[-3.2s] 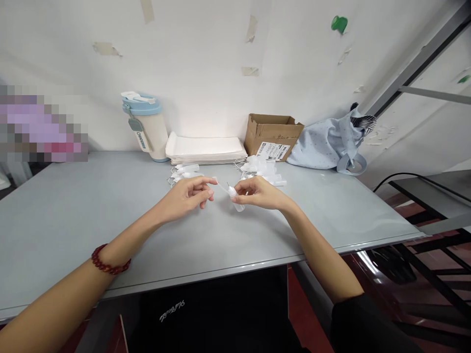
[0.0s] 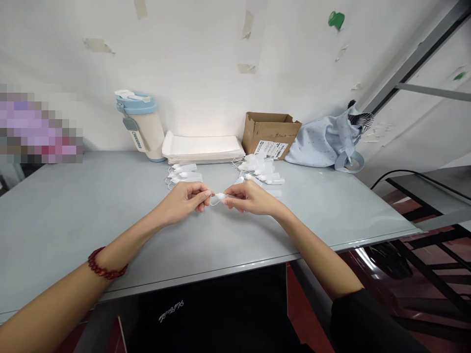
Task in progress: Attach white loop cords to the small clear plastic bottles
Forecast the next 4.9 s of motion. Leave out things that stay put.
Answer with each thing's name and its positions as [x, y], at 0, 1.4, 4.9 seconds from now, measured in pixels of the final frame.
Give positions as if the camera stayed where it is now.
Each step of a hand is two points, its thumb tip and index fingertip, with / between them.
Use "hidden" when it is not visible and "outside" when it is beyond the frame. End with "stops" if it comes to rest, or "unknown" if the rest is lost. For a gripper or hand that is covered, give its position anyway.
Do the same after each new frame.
right hand: [220, 202]/[230, 208] [226, 188]/[225, 194] [238, 178]/[239, 182]

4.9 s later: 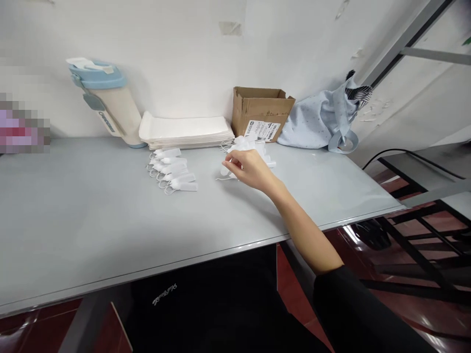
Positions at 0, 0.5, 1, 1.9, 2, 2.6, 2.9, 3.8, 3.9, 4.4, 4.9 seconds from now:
small clear plastic bottle with white cap: [226, 169] [229, 170] [228, 171] [213, 176] [213, 176] [213, 174] [212, 175] [216, 170] [216, 170] [214, 171] [213, 172]
right hand: [225, 162]/[226, 167] [237, 168]/[231, 167] [240, 179]/[232, 176] [206, 181]/[208, 175] [206, 181]/[208, 175] [207, 180]/[209, 173] [206, 182]/[209, 174] [209, 176]/[211, 169] stops

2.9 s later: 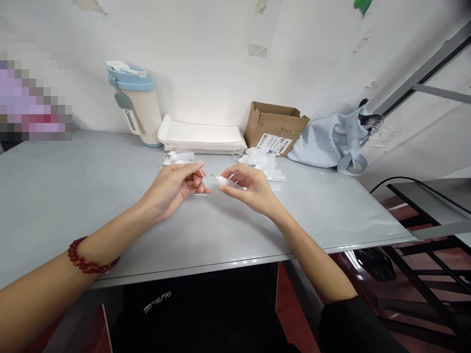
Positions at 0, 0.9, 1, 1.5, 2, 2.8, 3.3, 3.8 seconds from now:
small clear plastic bottle with white cap: [227, 182] [230, 178] [231, 177] [229, 179] [227, 179] [227, 180] [225, 183] [226, 172]
left hand: [204, 162]/[204, 176] [210, 172]/[214, 172] [209, 170]/[213, 172] [214, 175]/[213, 184] [213, 174]/[212, 183] [212, 177]/[212, 185] [215, 180]/[210, 192] [209, 171]/[206, 179]
right hand: [220, 189]/[223, 181] [222, 183]/[225, 175] [222, 182]/[225, 175] [221, 183]/[224, 176] [221, 183]/[223, 177] [221, 184]/[222, 179] [220, 187]/[218, 182] [225, 175]/[225, 171]

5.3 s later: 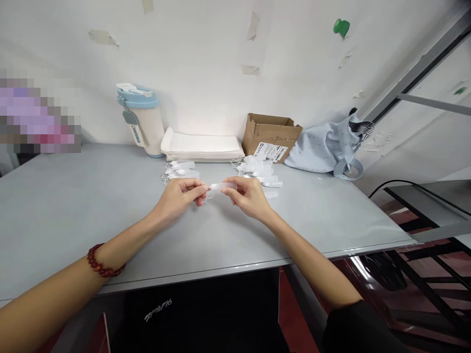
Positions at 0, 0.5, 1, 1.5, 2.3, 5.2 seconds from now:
small clear plastic bottle with white cap: [222, 186] [223, 182] [222, 186] [220, 185] [190, 184] [192, 185]
left hand: [209, 187]/[206, 198] [207, 175]/[206, 191] [209, 184]/[203, 196] [208, 183]/[200, 196] [182, 180]/[173, 187] unknown
right hand: [221, 188]/[219, 187] [223, 185]/[220, 183] [221, 188]/[219, 187] [217, 191]/[216, 189] [247, 181]/[243, 178] [232, 191]/[228, 190]

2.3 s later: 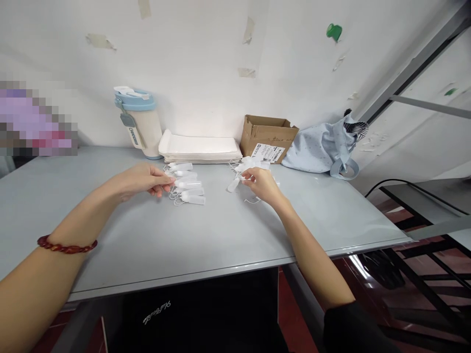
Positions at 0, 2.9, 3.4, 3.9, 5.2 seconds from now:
small clear plastic bottle with white cap: [234, 183] [231, 185] [230, 184] [229, 180] [214, 189]
right hand: [245, 181]/[241, 178] [230, 191]/[226, 191] [230, 191]/[226, 191] [229, 188]/[224, 188] [219, 195]/[220, 191]

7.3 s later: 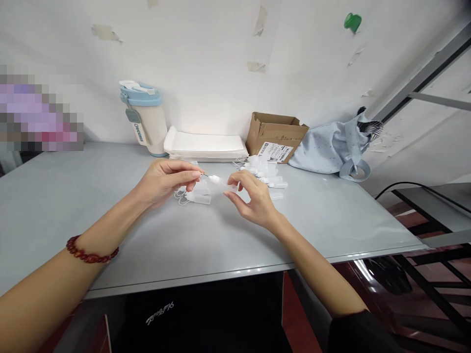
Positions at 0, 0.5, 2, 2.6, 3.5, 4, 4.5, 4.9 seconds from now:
small clear plastic bottle with white cap: [222, 182] [222, 182] [223, 187] [227, 183] [193, 166] [191, 165] stops
left hand: [200, 175]/[203, 175] [200, 175]/[202, 176] [211, 184]/[211, 187] [211, 183]/[212, 183] [179, 158]/[177, 162] [197, 170]/[197, 170] [213, 195]/[211, 199] [217, 197]/[210, 204]
right hand: [229, 191]/[228, 188] [230, 191]/[228, 193] [227, 193]/[225, 195] [227, 187]/[224, 182] [228, 188]/[227, 173] [229, 187]/[226, 183] [219, 203]/[218, 195] [221, 203]/[217, 198]

